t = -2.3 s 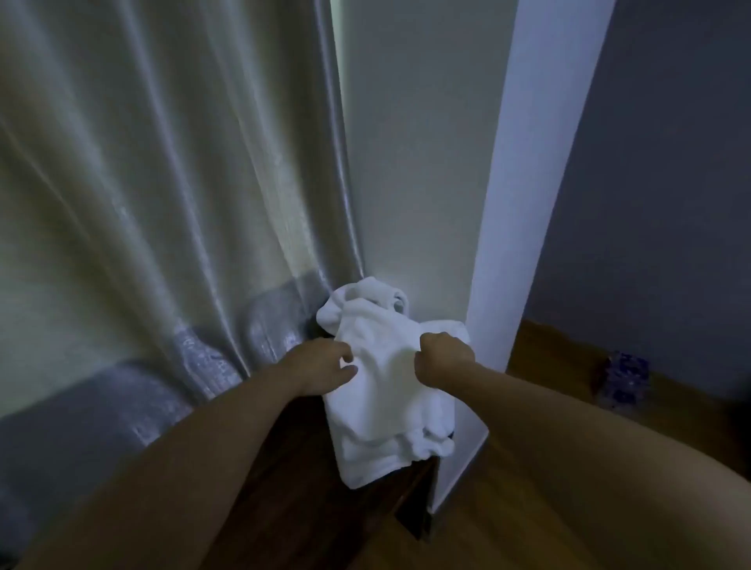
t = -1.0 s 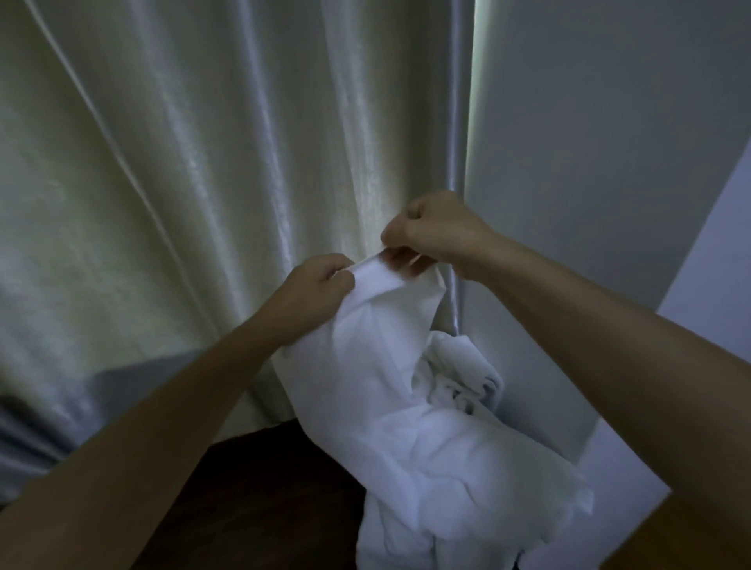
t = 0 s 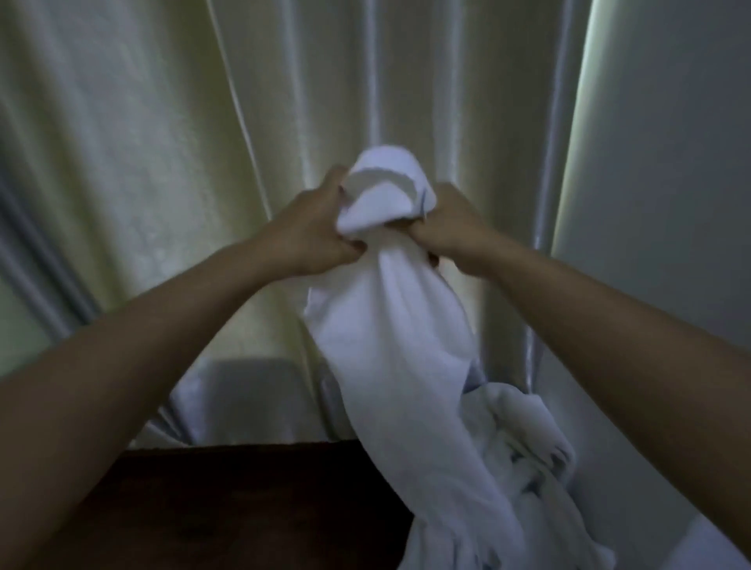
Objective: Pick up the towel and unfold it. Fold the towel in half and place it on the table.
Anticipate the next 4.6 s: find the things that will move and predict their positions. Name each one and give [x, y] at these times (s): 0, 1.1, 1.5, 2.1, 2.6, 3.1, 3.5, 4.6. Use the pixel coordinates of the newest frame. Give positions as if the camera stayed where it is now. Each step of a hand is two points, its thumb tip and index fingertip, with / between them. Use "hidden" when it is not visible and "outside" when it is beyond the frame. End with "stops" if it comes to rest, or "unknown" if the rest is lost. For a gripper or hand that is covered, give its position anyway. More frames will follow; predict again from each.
white hand towel: [405, 376] [52, 382] [42, 368] [137, 365] [145, 347] [152, 315] [117, 408] [182, 569]
left hand: [366, 246]/[353, 173] [53, 244]/[81, 244] [62, 256]/[58, 258] [26, 206]/[50, 207] [41, 215]/[56, 225] [21, 170]/[48, 179] [7, 323]/[34, 326] [121, 474]/[133, 481]
right hand: [381, 215]/[388, 216] [68, 229]/[93, 245] [41, 269]/[52, 272] [177, 236]/[186, 239] [256, 219]/[256, 230] [245, 156]/[247, 172] [233, 309]/[234, 328] [291, 460]/[289, 482]

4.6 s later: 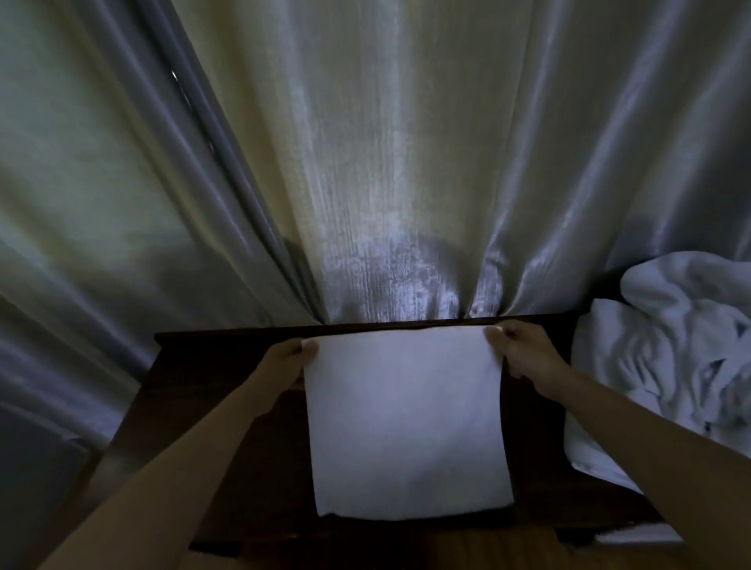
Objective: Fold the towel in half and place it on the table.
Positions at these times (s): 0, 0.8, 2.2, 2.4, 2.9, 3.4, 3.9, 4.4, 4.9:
white hand towel: [407, 423] [406, 417] [397, 332] [400, 347] [395, 305] [392, 330] [420, 332] [430, 324] [415, 357]
left hand: [316, 344]/[324, 350] [344, 351]/[339, 365] [287, 300]/[286, 288] [288, 306]/[288, 307] [297, 265]/[294, 263] [403, 248]/[388, 231] [382, 403]/[367, 387] [364, 365]/[345, 336] [421, 276]/[420, 279]
right hand: [489, 330]/[495, 350] [459, 351]/[458, 352] [501, 286]/[496, 271] [502, 282]/[498, 286] [502, 243]/[499, 250] [387, 271]/[389, 259] [404, 269]/[417, 270] [437, 256]/[455, 256] [414, 283]/[431, 283]

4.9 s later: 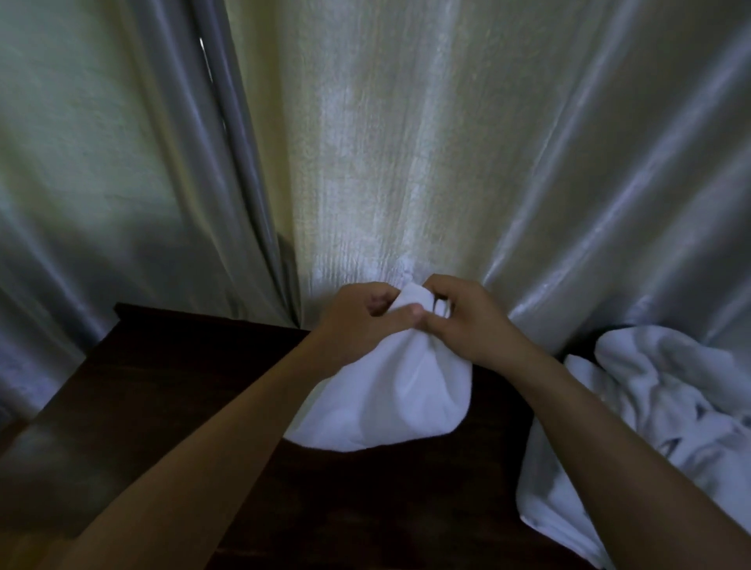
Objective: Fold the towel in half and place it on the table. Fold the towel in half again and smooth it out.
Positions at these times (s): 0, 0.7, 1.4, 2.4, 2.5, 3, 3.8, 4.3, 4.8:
white hand towel: [393, 388] [376, 321] [377, 319] [355, 471] [356, 461] [358, 448] [354, 457] [360, 458] [304, 432]
left hand: [416, 305]/[413, 307] [267, 266]/[266, 266] [276, 256]/[273, 266] [242, 534]/[242, 534] [253, 490]/[251, 493] [288, 383]/[285, 384] [331, 442]/[318, 396] [364, 462]/[351, 414] [298, 422]/[284, 381]
right hand: [407, 310]/[425, 314] [496, 294]/[496, 296] [492, 282]/[488, 286] [462, 523]/[454, 526] [462, 483]/[451, 484] [438, 400]/[435, 408] [381, 440]/[389, 406] [385, 454]/[396, 412] [324, 436]/[322, 402]

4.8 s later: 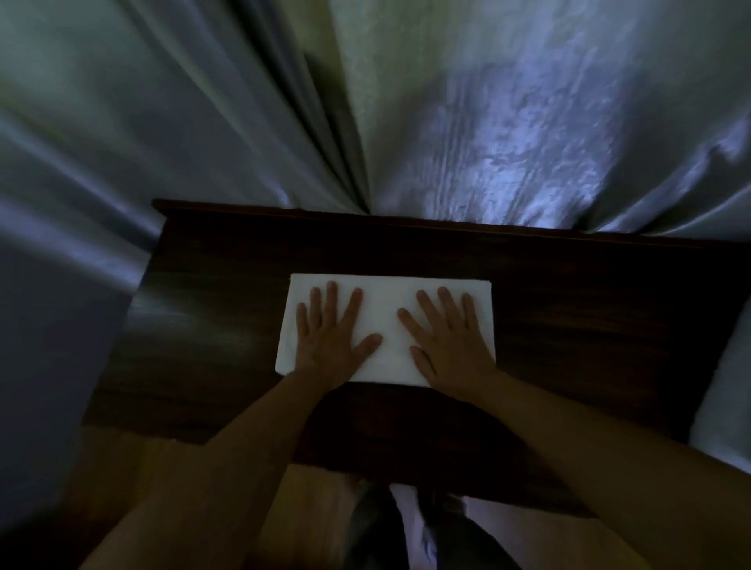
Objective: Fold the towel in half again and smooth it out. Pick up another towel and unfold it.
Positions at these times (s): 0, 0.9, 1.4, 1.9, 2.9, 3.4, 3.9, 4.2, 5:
white hand towel: [387, 330] [229, 267] [225, 265] [229, 254] stops
left hand: [379, 337]/[355, 287] [205, 267]/[191, 218] [204, 266]/[190, 218] [213, 246]/[203, 209] outside/[719, 321] outside outside outside outside
right hand: [413, 351]/[407, 310] [234, 281]/[246, 239] [231, 275]/[244, 232] [249, 264]/[266, 227] outside outside outside outside unknown

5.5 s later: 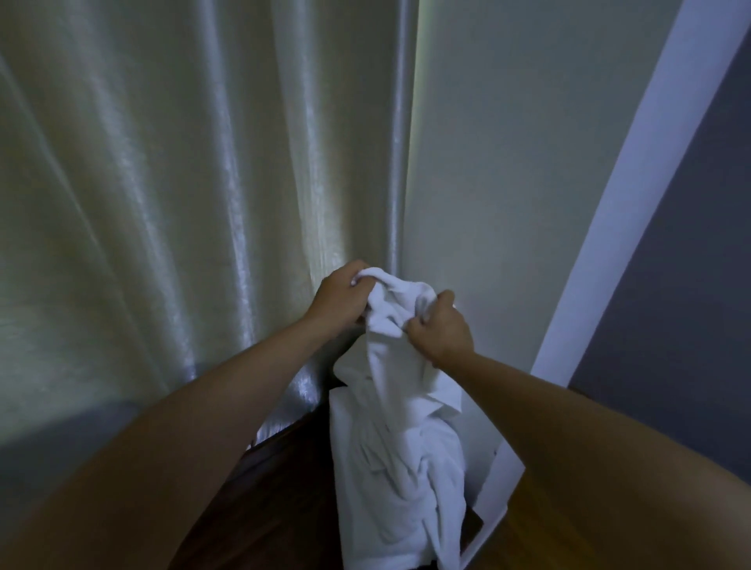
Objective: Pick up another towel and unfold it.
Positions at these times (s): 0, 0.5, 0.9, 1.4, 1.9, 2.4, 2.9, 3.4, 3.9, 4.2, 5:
white hand towel with small logo: [399, 353] [347, 293] [116, 297] outside outside outside outside outside hidden hidden outside
left hand: [367, 280]/[369, 289] [352, 218]/[352, 226] [227, 259]/[231, 264] [58, 291]/[67, 302] outside outside outside outside outside outside unknown
right hand: [414, 318]/[435, 310] [374, 250]/[382, 251] [246, 220]/[269, 231] outside/[58, 190] outside outside outside outside outside outside outside

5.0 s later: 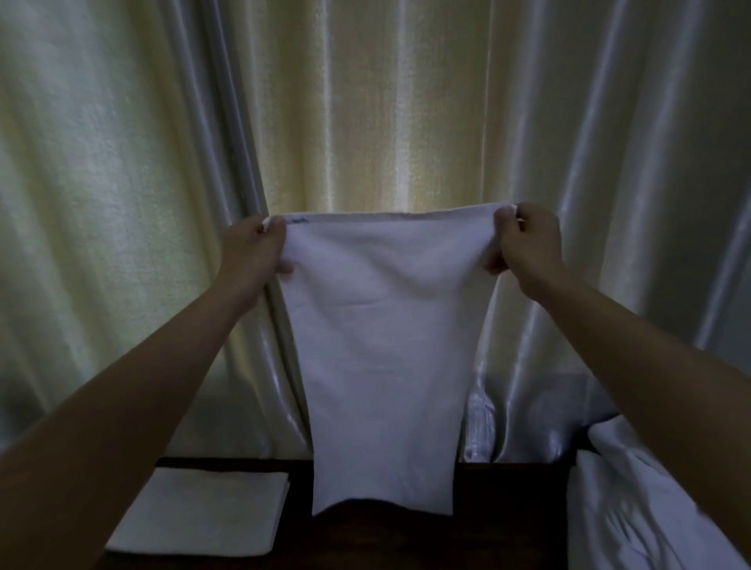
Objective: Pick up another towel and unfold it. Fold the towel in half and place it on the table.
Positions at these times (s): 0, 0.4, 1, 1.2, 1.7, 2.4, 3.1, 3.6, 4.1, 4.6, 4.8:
white hand towel with small logo: [385, 358] [392, 471] outside outside outside outside [380, 531] [375, 539] [371, 537] [384, 514] [386, 516]
left hand: [278, 215]/[294, 224] [297, 411]/[302, 422] outside outside [315, 499]/[313, 515] [313, 494]/[319, 501] [337, 467]/[335, 484] [352, 481]/[358, 490] [353, 477]/[351, 480] [357, 455]/[360, 461] [369, 458]/[365, 458]
right hand: [507, 206]/[494, 229] [486, 392]/[502, 409] outside outside [429, 511]/[433, 527] [423, 519]/[428, 533] [424, 463]/[422, 469] [380, 461]/[372, 452] [377, 476]/[374, 480] [378, 458]/[371, 456] [381, 460]/[371, 457]

